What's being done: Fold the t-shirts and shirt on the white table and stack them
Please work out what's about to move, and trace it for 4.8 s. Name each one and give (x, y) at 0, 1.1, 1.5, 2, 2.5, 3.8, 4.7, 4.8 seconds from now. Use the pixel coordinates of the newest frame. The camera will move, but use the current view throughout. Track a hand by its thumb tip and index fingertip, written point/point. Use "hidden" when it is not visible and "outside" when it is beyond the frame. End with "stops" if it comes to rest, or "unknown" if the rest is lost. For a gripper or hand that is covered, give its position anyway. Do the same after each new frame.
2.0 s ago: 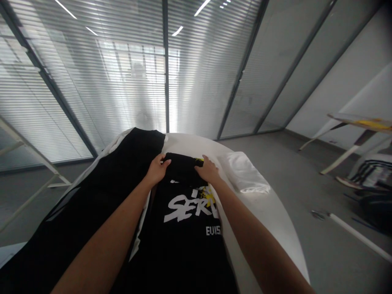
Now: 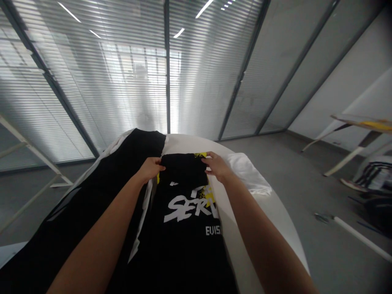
black t-shirt with white and yellow print: (183, 219) (183, 217) (184, 209) (184, 213) (185, 214) (185, 217) stops
left hand: (165, 168)/(165, 167) (168, 167)/(167, 161) (165, 165)/(166, 155) (161, 167)/(166, 159) (159, 169)/(166, 165) (180, 172)/(181, 165) (172, 169)/(169, 167) (169, 168)/(164, 167)
right hand: (202, 160)/(202, 157) (199, 160)/(200, 155) (204, 152)/(204, 150) (210, 161)/(203, 158) (207, 164)/(205, 168) (185, 169)/(184, 161) (201, 166)/(203, 167) (203, 167)/(206, 170)

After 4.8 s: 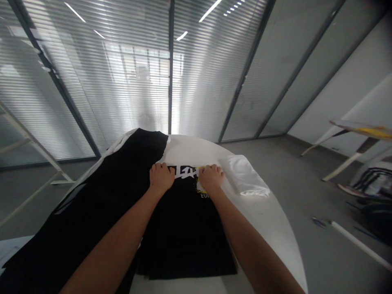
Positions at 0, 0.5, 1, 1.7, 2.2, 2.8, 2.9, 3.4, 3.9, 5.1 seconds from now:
black t-shirt with white and yellow print: (186, 216) (186, 217) (186, 218) (187, 217) (186, 217) (188, 196) (189, 191) (191, 200) (192, 204) (191, 205)
left hand: (171, 168)/(166, 166) (167, 173)/(165, 165) (168, 175)/(162, 166) (169, 176)/(165, 160) (169, 178)/(167, 170) (170, 174)/(168, 163) (171, 174)/(168, 164) (165, 188)/(165, 188) (166, 188)/(170, 191) (187, 189)/(183, 178)
right hand: (203, 167)/(206, 170) (205, 179)/(206, 173) (206, 178)/(205, 171) (207, 180)/(207, 171) (207, 180)/(205, 172) (212, 178)/(210, 167) (212, 179)/(211, 170) (215, 192)/(215, 194) (220, 200)/(220, 208) (198, 190)/(200, 179)

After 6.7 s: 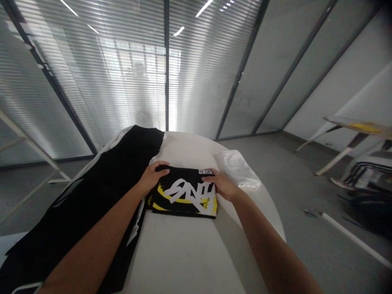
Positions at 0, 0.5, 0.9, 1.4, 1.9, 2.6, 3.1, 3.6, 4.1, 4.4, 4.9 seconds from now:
black t-shirt with white and yellow print: (183, 191) (182, 191) (194, 178) (238, 137) (239, 151) (240, 166) stops
black Nike t-shirt: (97, 203) (97, 203) (97, 203) (97, 203) (97, 203) (97, 203) (97, 203) (97, 203) (102, 213) (102, 214) (100, 239)
left hand: (170, 170)/(169, 165) (168, 169)/(167, 165) (159, 164)/(160, 162) (159, 167)/(159, 164) (161, 172)/(164, 168) (166, 181)/(173, 179) (168, 182)/(174, 179) (140, 173)/(138, 171) (98, 184)/(91, 185) (93, 190)/(87, 193) (157, 167)/(159, 166)
right hand: (203, 180)/(202, 173) (201, 178)/(201, 172) (208, 161)/(207, 157) (254, 134)/(261, 131) unknown

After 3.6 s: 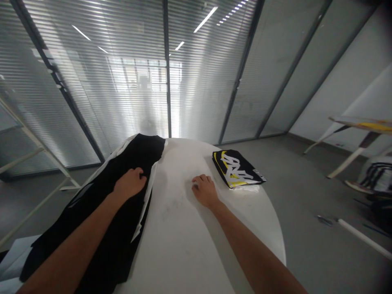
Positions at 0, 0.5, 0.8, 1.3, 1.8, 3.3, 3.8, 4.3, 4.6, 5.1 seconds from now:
black Nike t-shirt: (110, 208) (110, 213) (110, 213) (111, 221) (144, 213) (162, 215) (168, 211) (170, 207) stops
left hand: (143, 177)/(141, 175) (106, 188)/(100, 188) (102, 193)/(96, 196) (157, 169)/(159, 169) (212, 180)/(212, 172) unknown
right hand: (196, 186)/(193, 182) (196, 186)/(193, 182) (196, 186)/(193, 182) (197, 186)/(193, 184) (210, 171)/(203, 178) (175, 185)/(169, 180) (179, 169)/(180, 168) (216, 150)/(215, 148) (191, 163)/(187, 163) (183, 162)/(178, 159)

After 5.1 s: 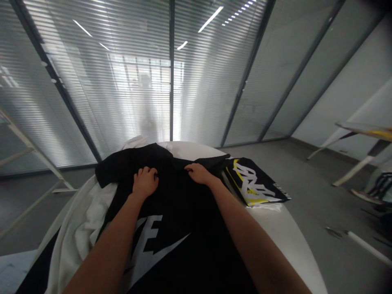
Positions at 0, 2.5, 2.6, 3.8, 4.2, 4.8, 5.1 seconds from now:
right hand: (191, 172)/(185, 168) (188, 177)/(188, 170) (188, 177)/(188, 170) (188, 176)/(188, 169) (188, 177)/(188, 169) (217, 158)/(214, 155) (230, 165)/(229, 160)

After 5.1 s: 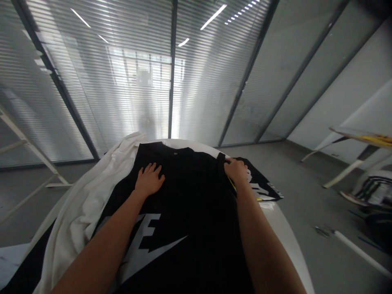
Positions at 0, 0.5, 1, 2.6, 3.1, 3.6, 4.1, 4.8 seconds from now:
right hand: (227, 164)/(226, 159) (224, 158)/(222, 158) (218, 165)/(222, 164) (233, 160)/(234, 156) (233, 165)/(236, 150) (211, 162)/(208, 152) (193, 169)/(191, 160) (198, 169)/(201, 163)

